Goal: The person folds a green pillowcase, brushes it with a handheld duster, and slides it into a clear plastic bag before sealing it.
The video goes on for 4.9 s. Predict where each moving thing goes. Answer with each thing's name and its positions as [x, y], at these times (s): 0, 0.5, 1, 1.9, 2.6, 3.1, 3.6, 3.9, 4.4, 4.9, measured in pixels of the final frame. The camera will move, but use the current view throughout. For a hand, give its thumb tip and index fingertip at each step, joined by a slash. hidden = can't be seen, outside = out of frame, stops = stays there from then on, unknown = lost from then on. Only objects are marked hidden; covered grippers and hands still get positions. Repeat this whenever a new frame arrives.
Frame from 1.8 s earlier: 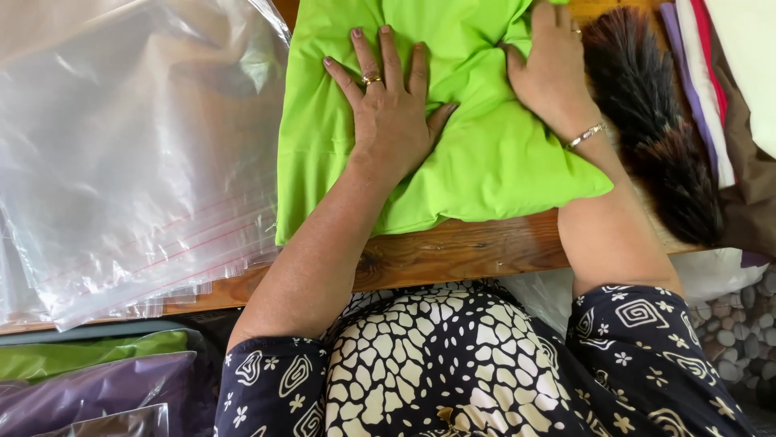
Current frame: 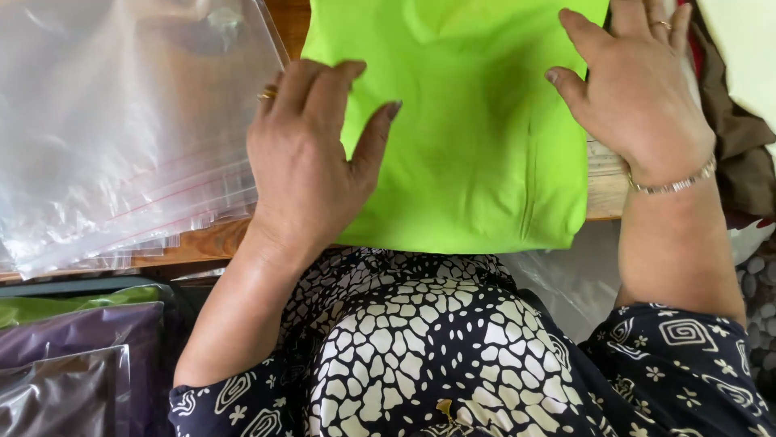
lime green pillow in pillowcase: [455, 103] [446, 114] [437, 96] [429, 54] [420, 63] [411, 69] [405, 67] [414, 54] [416, 43] [421, 47]
dark feather duster: [638, 100] [638, 100] [638, 100] [638, 100] [628, 93] [622, 77] [421, 99] [521, 49] [391, 105] outside
left hand: [400, 107]/[366, 70] [444, 132]/[424, 78] [424, 51]/outside outside [437, 103]/[408, 49] [428, 116]/[399, 59] [401, 129]/[340, 34] [437, 117]/[384, 39] [440, 135]/[416, 74] [442, 132]/[409, 65]
right hand: [552, 75]/[562, 12] [474, 129]/[496, 71] [445, 46]/outside unknown

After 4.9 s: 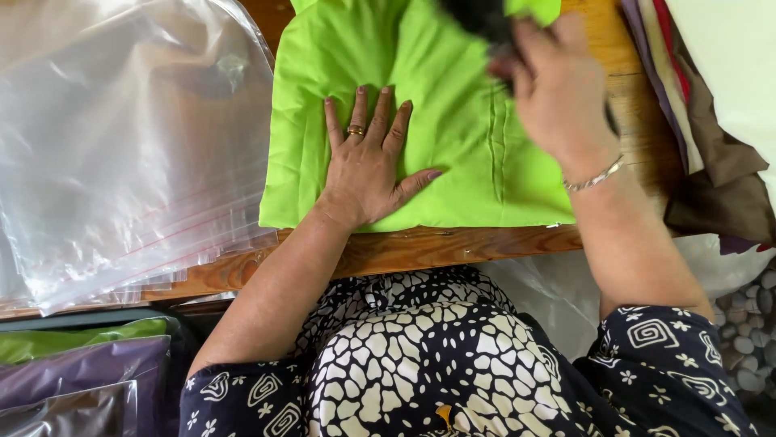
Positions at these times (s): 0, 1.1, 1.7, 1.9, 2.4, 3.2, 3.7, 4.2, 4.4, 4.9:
lime green pillow in pillowcase: [418, 91] [417, 85] [421, 92] [442, 98] [431, 110] [436, 108] [376, 74] [380, 90] [375, 91] [382, 116]
dark feather duster: [497, 30] outside outside [365, 146] [428, 13] [521, 27] outside [419, 57] [499, 39] [461, 29]
left hand: [439, 171]/[407, 106] [459, 147]/[418, 158] [481, 220]/[502, 171] [484, 235]/[503, 194] [481, 220]/[495, 161] [402, 138]/[385, 53] [307, 47]/[286, 43] [390, 113]/[366, 62] [389, 116]/[364, 70] [411, 111]/[382, 69]
right hand: [518, 67]/[516, 31] [536, 15]/outside [531, 16]/[528, 2] [425, 133]/[398, 117] [488, 55]/[479, 44] [545, 85]/[573, 82] outside [457, 80]/[465, 80] [526, 51]/[547, 61] [498, 58]/[518, 67]

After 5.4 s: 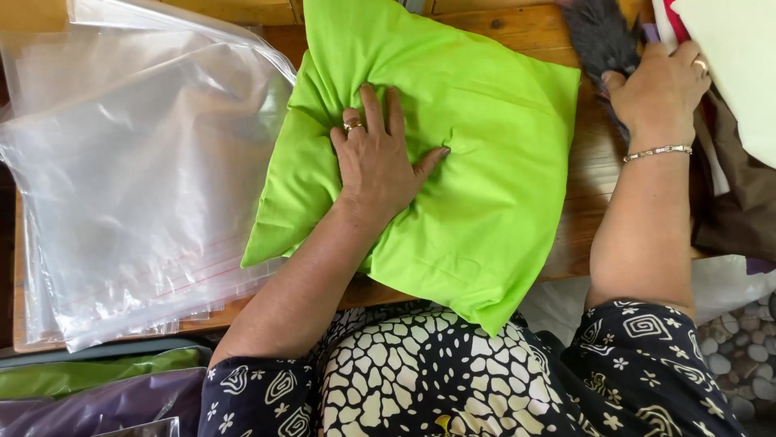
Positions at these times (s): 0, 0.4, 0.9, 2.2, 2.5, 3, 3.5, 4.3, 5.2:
lime green pillow in pillowcase: [418, 158] [421, 161] [454, 171] [532, 187] [537, 189] [546, 190] stops
dark feather duster: [609, 55] [628, 88] stops
clear plastic bag: [152, 188] [152, 188] [152, 188] [187, 237] [187, 238] [201, 228] [211, 223] [325, 234] [383, 201]
left hand: [443, 145]/[387, 89] [406, 120]/[396, 127] [472, 173]/[437, 114] [289, 243]/[270, 216] [301, 240]/[277, 209] [299, 231]/[297, 236] [311, 223]/[309, 228] [446, 155]/[431, 182] [450, 173]/[409, 142]
right hand: [607, 71]/[647, 58] [515, 129]/[522, 102] [527, 192]/[543, 102] [611, 249]/[647, 212] [595, 255]/[619, 221] [599, 260]/[617, 230] [599, 263]/[613, 234] [464, 217]/[464, 195] [481, 123]/[477, 148]

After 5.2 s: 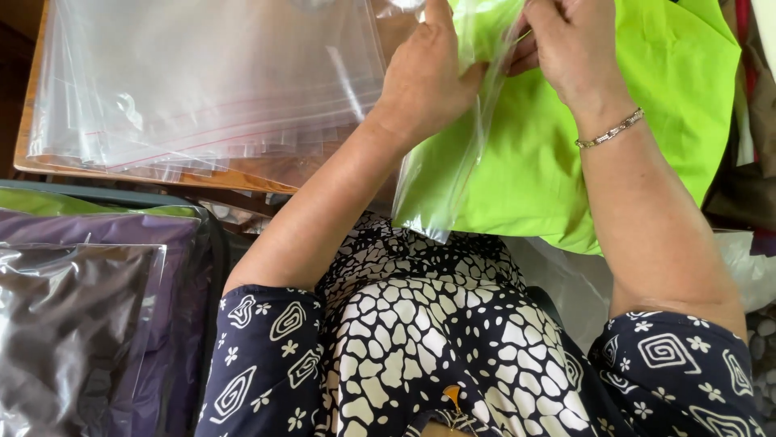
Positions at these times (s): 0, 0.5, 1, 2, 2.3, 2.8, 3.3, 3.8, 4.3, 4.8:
lime green pillow in pillowcase: [576, 109] [576, 109] [567, 114] [613, 114] [669, 89] [578, 140] [562, 122] [567, 119] [564, 85] [562, 79]
clear plastic bag: [406, 97] [394, 72] [397, 89] [388, 74] [402, 63] [379, 70] [393, 62] [424, 52] [482, 44] [546, 53]
left hand: [482, 67]/[448, 24] [438, 16]/outside [503, 123]/[459, 35] [507, 80]/[469, 36] [437, 69]/[467, 84] [488, 17]/[493, 23] [519, 122]/[557, 70] [549, 121]/[577, 105] [584, 150]/[588, 116] [490, 102]/[445, 24]
right hand: [527, 7]/[516, 34] [503, 72]/[509, 90] [599, 20]/outside [582, 142]/[616, 123] [714, 109]/[722, 76] [578, 149]/[535, 109] [535, 153]/[583, 76] [567, 147]/[592, 142] [625, 82]/[633, 64] [625, 100]/[650, 111]

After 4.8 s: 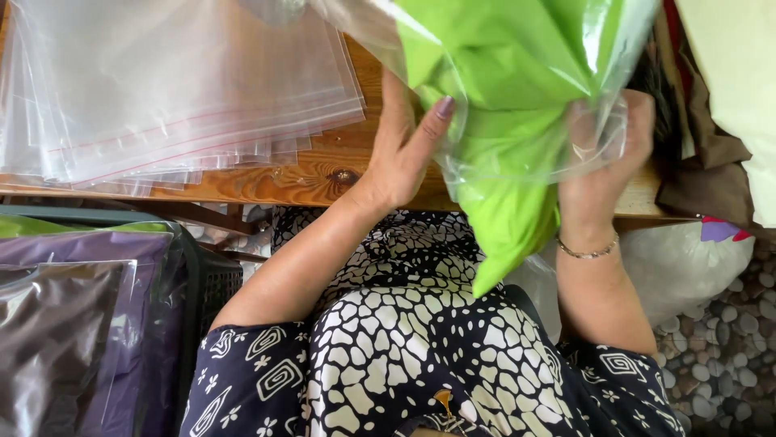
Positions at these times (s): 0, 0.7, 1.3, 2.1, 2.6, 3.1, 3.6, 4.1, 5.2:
lime green pillow in pillowcase: [515, 85] [460, 121] [458, 132] [543, 113] [508, 90] [494, 57] [488, 55] [481, 55] [427, 38]
clear plastic bag: [497, 61] [428, 41] [445, 47] [559, 62] [520, 40] [479, 34] [471, 28] [460, 42] [422, 29]
left hand: [448, 105]/[404, 36] [472, 146]/[358, 75] [398, 145]/[359, 63] [437, 35]/[403, 62] [438, 68]/[413, 34] [408, 97]/[414, 98] [381, 85]/[364, 76] [416, 147]/[413, 138] [478, 137]/[491, 89]
right hand: [572, 101]/[594, 111] [516, 148]/[518, 132] [537, 96]/[594, 52] [697, 154]/[702, 156] [445, 208]/[462, 139] [462, 99]/[460, 39] [484, 82]/[484, 71] [454, 108]/[479, 54] [531, 105]/[551, 133]

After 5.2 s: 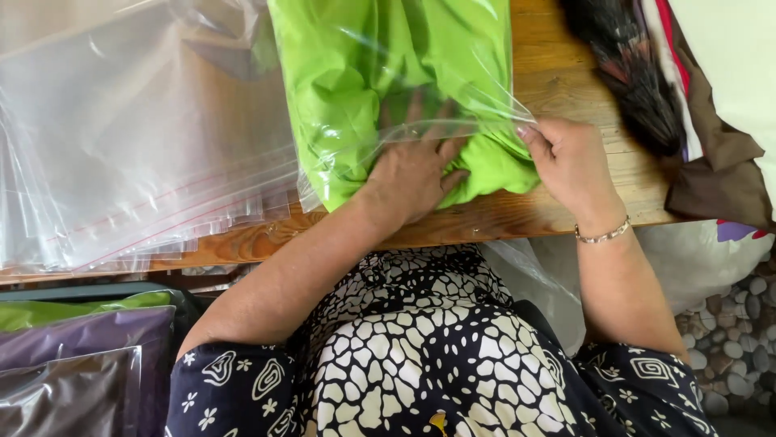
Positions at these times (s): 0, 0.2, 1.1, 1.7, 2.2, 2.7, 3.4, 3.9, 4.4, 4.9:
lime green pillow in pillowcase: [406, 79] [395, 57] [435, 91] [439, 68] [434, 56] [451, 97] [465, 131] [431, 138] [352, 145] [364, 132]
clear plastic bag: [400, 67] [402, 75] [435, 85] [440, 81] [440, 76] [463, 96] [484, 137] [455, 137] [371, 144] [376, 132]
left hand: [470, 174]/[479, 121] [387, 126]/[412, 106] [391, 190]/[406, 152] [483, 231]/[488, 186] [485, 202]/[485, 130] [532, 249]/[535, 166] [490, 190]/[462, 124] [509, 218]/[482, 136] [436, 194]/[411, 131] [525, 68]/[497, 1]
right hand: [523, 130]/[546, 159] [530, 176]/[525, 184] [454, 254]/[447, 238] [440, 172]/[441, 129] [459, 136]/[470, 88] [608, 96]/[575, 60] [717, 198]/[621, 179] [577, 158]/[579, 128] [529, 97]/[527, 95] [538, 188]/[538, 163]

